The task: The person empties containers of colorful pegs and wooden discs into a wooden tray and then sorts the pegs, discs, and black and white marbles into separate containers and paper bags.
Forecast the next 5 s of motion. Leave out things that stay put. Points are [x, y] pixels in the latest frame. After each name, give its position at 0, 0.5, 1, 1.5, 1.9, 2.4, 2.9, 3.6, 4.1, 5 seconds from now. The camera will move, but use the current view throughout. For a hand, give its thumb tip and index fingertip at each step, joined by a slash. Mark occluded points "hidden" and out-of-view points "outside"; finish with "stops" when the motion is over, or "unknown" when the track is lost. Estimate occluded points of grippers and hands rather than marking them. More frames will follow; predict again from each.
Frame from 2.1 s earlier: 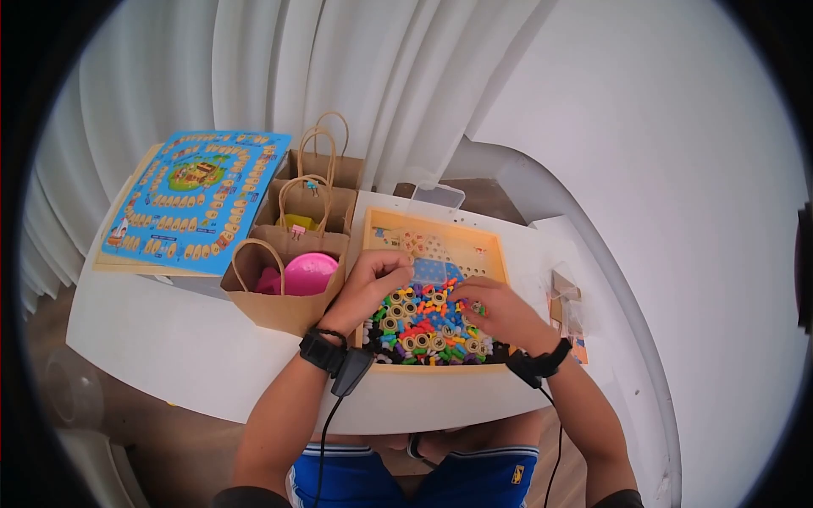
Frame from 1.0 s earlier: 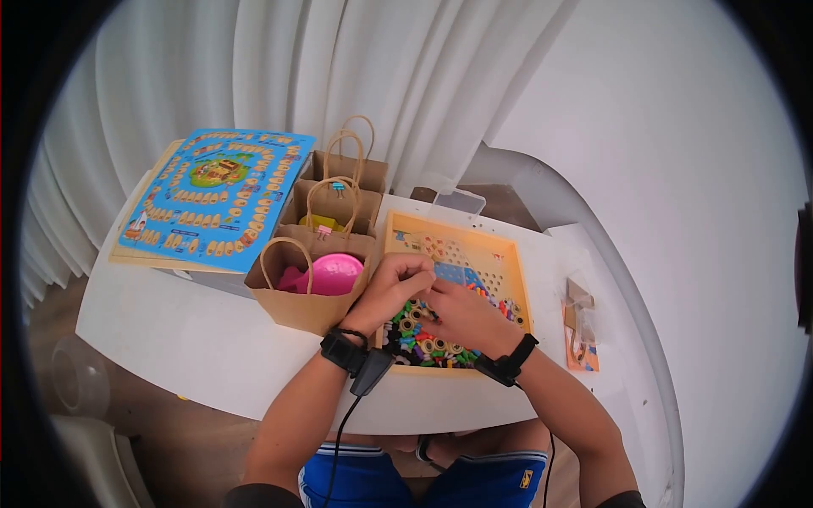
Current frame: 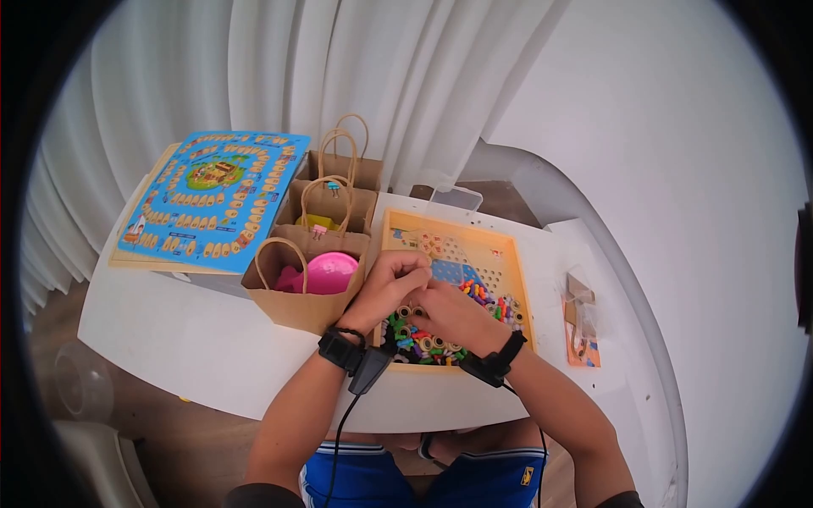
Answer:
bunch of wooden chess discs: hidden [427, 302] [422, 324] [435, 320] [412, 328] [419, 328] [426, 327] [448, 311] [451, 343] [449, 308]
right hand: [413, 323]/[412, 305] [431, 315]/[429, 305] [416, 341]/[409, 322] [429, 330]/[420, 316] [410, 340]/[402, 325] [425, 317]/[424, 306] [427, 333]/[422, 320] [446, 317]/[439, 307] [441, 353]/[437, 344] [451, 315]/[442, 301]

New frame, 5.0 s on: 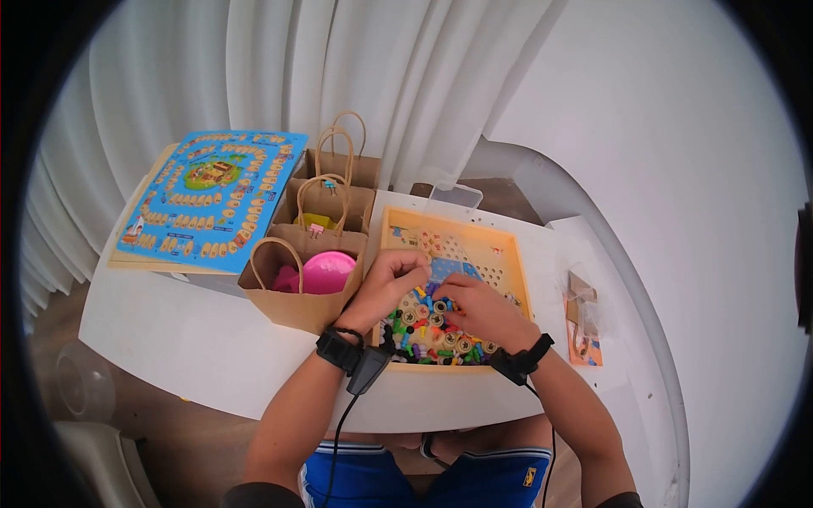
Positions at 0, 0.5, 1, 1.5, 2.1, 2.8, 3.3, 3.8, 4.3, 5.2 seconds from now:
bunch of wooden chess discs: [448, 306] [448, 309] [447, 340] [432, 303] [441, 272] [453, 259] hidden hidden hidden hidden
bunch of wooden chess discs: hidden hidden hidden hidden hidden hidden [517, 301] [458, 297] stops
right hand: [450, 313]/[441, 299] [446, 310]/[445, 305] [436, 349]/[434, 339] [431, 314]/[428, 303] [440, 286]/[440, 269] [449, 265]/[457, 255] [510, 305]/[505, 294] [463, 307]/[458, 291] [454, 305]/[447, 290] [461, 299]/[447, 298]

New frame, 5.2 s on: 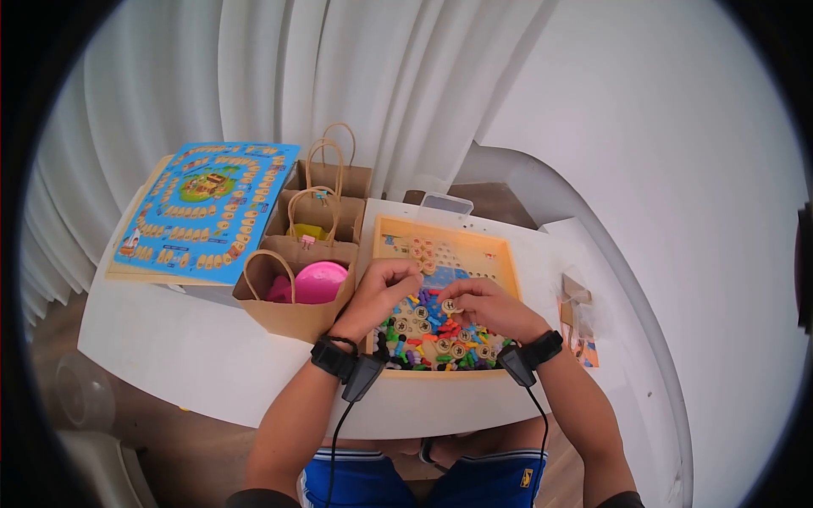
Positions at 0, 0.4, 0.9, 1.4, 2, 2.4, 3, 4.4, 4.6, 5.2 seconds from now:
bunch of wooden chess discs: [451, 306] [462, 307] [442, 327] [443, 342] [445, 300] [431, 272] [433, 276] hidden hidden hidden
right hand: [453, 305]/[440, 304] [460, 307]/[447, 306] [446, 327]/[438, 321] [445, 353]/[439, 344] [445, 309]/[445, 294] [430, 276]/[439, 265] [435, 276]/[443, 268] [540, 273]/[537, 271] [545, 275]/[541, 273] [537, 278]/[533, 279]

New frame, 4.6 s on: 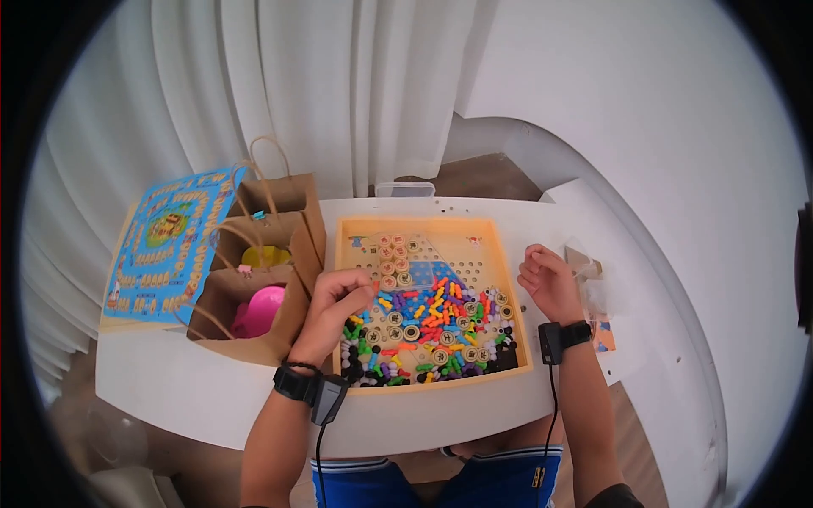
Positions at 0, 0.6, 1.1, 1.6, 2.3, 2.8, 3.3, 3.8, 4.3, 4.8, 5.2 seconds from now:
bunch of wooden chess discs: [385, 334] [385, 334] [374, 334] [394, 319] [397, 320] [395, 338] [412, 279] [411, 243] [418, 253] [413, 251] [408, 250]
left hand: [372, 291]/[366, 306] [377, 290]/[375, 301] [385, 341]/[379, 329] [406, 321]/[401, 310] [412, 326]/[411, 311] [408, 347]/[408, 331] [424, 283]/[424, 270] [421, 248]/[424, 236] [424, 263]/[433, 246] [424, 258]/[435, 238] [426, 256]/[421, 258]

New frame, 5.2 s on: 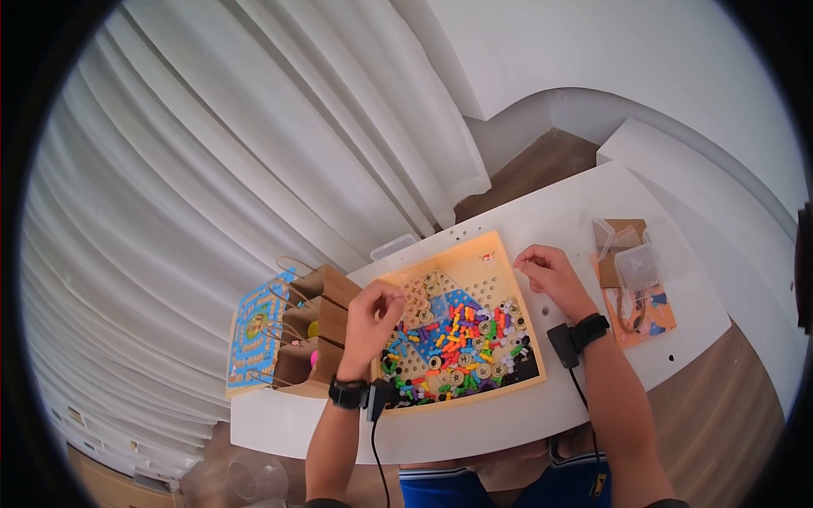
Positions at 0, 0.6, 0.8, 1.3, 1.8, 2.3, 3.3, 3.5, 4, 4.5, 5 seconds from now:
bunch of wooden chess discs: hidden [518, 309] [518, 309] [509, 310] [478, 337] [475, 335] [457, 333] [456, 345] [451, 347] [444, 346] [403, 312]
left hand: [402, 301]/[400, 305] [369, 330]/[376, 343] stops
right hand: [520, 265]/[519, 269] [518, 267]/[516, 270] [516, 275]/[513, 275] [509, 314]/[502, 310] [472, 352]/[466, 340] [470, 348]/[464, 338] [466, 339]/[460, 326] [464, 341]/[463, 332] [466, 348]/[463, 337] [463, 345]/[461, 330] [426, 310]/[421, 293]

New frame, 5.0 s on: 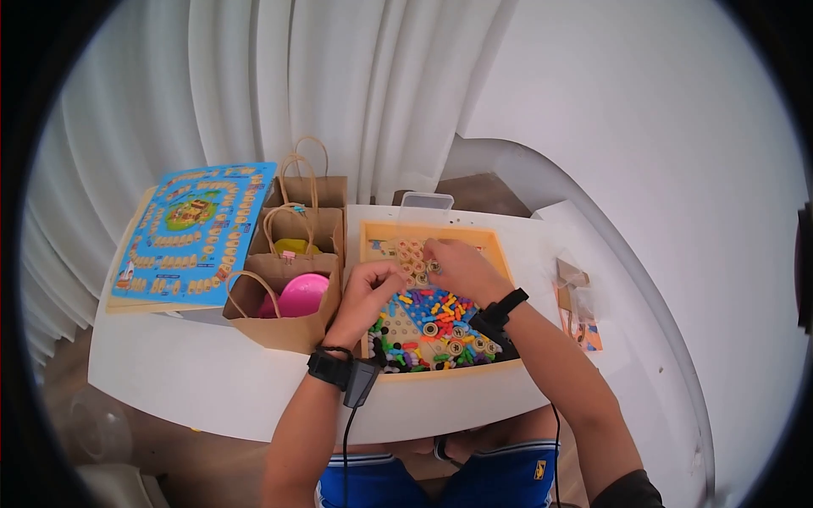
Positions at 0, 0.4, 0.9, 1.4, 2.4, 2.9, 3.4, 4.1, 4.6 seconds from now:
bunch of wooden chess discs: hidden hidden [482, 301] [492, 305] [458, 346] [461, 312] [439, 271] [434, 251] [411, 241]
right hand: [432, 274]/[432, 256] [442, 267]/[446, 253] [478, 305]/[479, 292] [482, 313]/[478, 301] [458, 356]/[452, 344] [463, 324]/[460, 307] [436, 280]/[439, 263] [425, 258]/[432, 249] [407, 248]/[408, 240]

